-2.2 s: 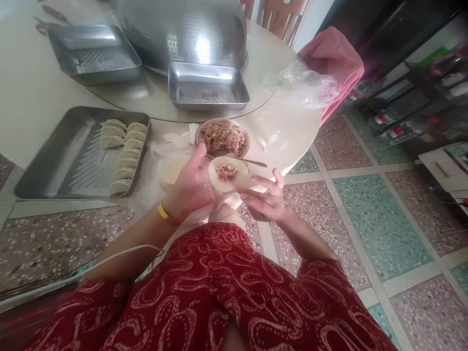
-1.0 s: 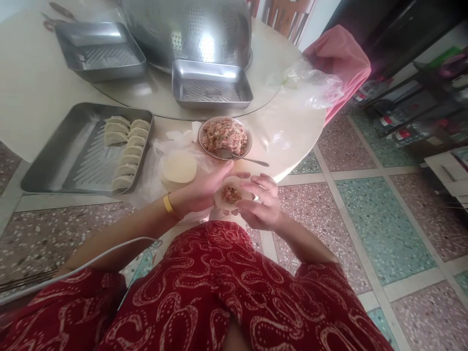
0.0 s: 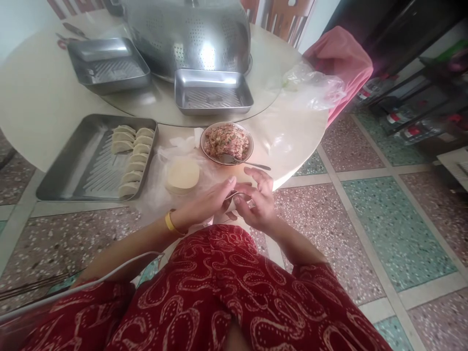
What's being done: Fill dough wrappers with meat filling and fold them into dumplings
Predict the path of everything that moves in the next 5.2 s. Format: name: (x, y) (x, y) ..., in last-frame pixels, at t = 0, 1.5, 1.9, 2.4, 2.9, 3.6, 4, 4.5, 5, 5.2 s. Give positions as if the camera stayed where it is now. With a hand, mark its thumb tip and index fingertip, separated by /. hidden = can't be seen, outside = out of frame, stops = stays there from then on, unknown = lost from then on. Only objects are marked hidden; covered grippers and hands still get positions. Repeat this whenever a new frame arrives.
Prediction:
dumpling wrapper with meat filling: (235, 199) (226, 185) (225, 183) (219, 185) (214, 186) (211, 187) (207, 187) stops
left hand: (230, 180)/(242, 182) (222, 182)/(223, 183) (219, 182)/(221, 183) (211, 181)/(214, 175) (208, 183)/(209, 185) (205, 187)/(208, 184) (199, 185)/(197, 190) (200, 184)/(203, 187) (201, 189)/(206, 186) (204, 191)/(199, 186)
right hand: (237, 196)/(234, 192) (230, 185)/(226, 183) (226, 186)/(218, 171) (227, 182)/(219, 178) (221, 188)/(213, 188) (217, 187)/(204, 180) (218, 186)/(206, 184) (213, 190)/(204, 188) (213, 187)/(201, 181) (214, 183)/(205, 180)

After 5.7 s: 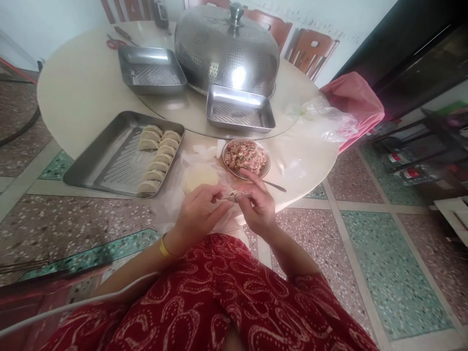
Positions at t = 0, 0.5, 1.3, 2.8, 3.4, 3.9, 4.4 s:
left hand: (230, 199)/(226, 193) (225, 196)/(227, 194) (220, 197)/(218, 200) (233, 194)/(228, 193) (230, 190)/(228, 190) (234, 191)/(231, 189) (238, 195)/(235, 192)
right hand: (239, 194)/(233, 191) (236, 194)/(228, 193) (236, 193)/(230, 190) (238, 186)/(231, 188) (250, 190)/(242, 186) (242, 197)/(240, 198) (245, 201)/(242, 201)

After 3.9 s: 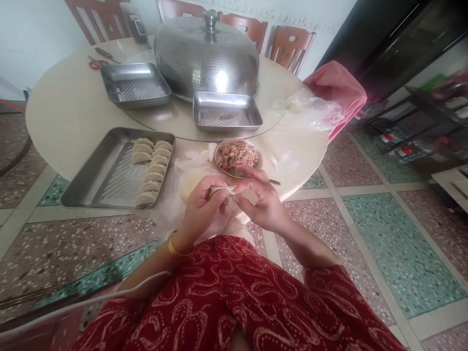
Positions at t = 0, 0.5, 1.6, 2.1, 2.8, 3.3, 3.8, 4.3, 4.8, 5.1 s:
dumpling wrapper with meat filling: (224, 192) (227, 193) (234, 195) (235, 192) (237, 192) (237, 193) (244, 198) stops
left hand: (227, 190)/(224, 189) (231, 193)/(228, 191) (240, 195)/(235, 194) (235, 190)/(237, 187) (239, 189)/(237, 187) (240, 189)/(240, 187) (242, 192)/(243, 190) (244, 193)/(245, 192) (248, 198)/(248, 192) (248, 198)/(247, 194)
right hand: (236, 195)/(234, 196) (239, 198)/(236, 199) (250, 192)/(238, 194) (255, 192)/(248, 190) (249, 196)/(247, 199) (249, 196)/(244, 200) (255, 193)/(252, 191) (255, 192)/(251, 193) stops

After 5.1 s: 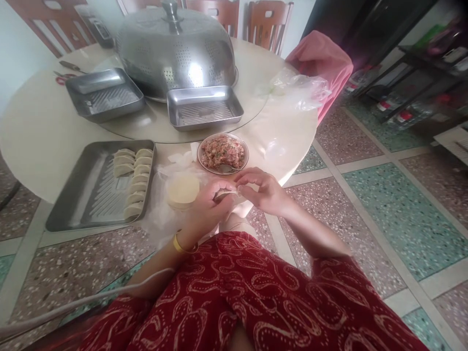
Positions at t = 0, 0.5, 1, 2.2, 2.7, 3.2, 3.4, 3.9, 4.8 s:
dumpling wrapper with meat filling: (230, 196) (230, 195) (230, 193) (257, 209) (261, 211) (266, 214) (268, 215) (272, 217) (274, 226)
left hand: (232, 195)/(231, 192) (233, 194)/(228, 191) (233, 191)/(235, 179) (260, 208)/(263, 208) (271, 216)/(267, 215) unknown
right hand: (237, 186)/(233, 193) (237, 187)/(232, 192) (243, 191)/(231, 186) (266, 172)/(241, 167) (266, 180)/(249, 176) (271, 183)/(252, 177) (276, 184)/(258, 173) (283, 183)/(260, 173) (281, 185)/(258, 179)

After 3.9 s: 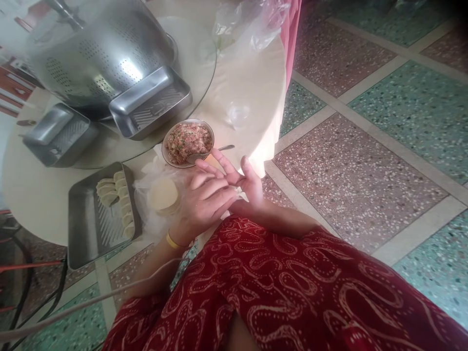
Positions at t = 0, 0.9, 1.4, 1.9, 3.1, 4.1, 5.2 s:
left hand: (235, 195)/(238, 194) (245, 200)/(246, 199) (246, 203)/(249, 192) (232, 196)/(233, 192) (236, 203)/(232, 197) (228, 198)/(222, 197) (224, 200)/(221, 199)

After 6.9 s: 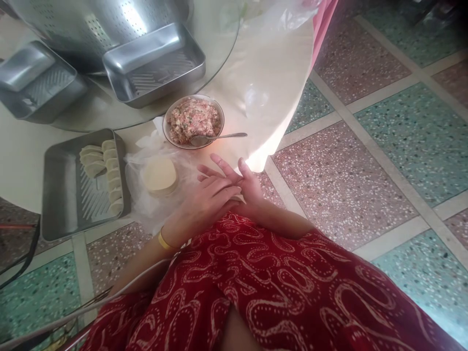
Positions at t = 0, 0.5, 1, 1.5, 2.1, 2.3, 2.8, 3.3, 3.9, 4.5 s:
dumpling wrapper with meat filling: (238, 197) (240, 198) (243, 199) (241, 198) (240, 197) (241, 199) (239, 197) (237, 195) (232, 191) (209, 201)
left hand: (239, 201)/(239, 192) (241, 199)/(244, 195) (245, 199)/(249, 194) unknown
right hand: (237, 159)/(208, 156) (237, 158)/(208, 157) (237, 158)/(209, 157) (239, 157)/(210, 157) (237, 160)/(211, 158) (238, 159)/(209, 159) (240, 159)/(212, 161) (241, 158)/(210, 156) (248, 154)/(221, 148) (215, 158)/(187, 155)

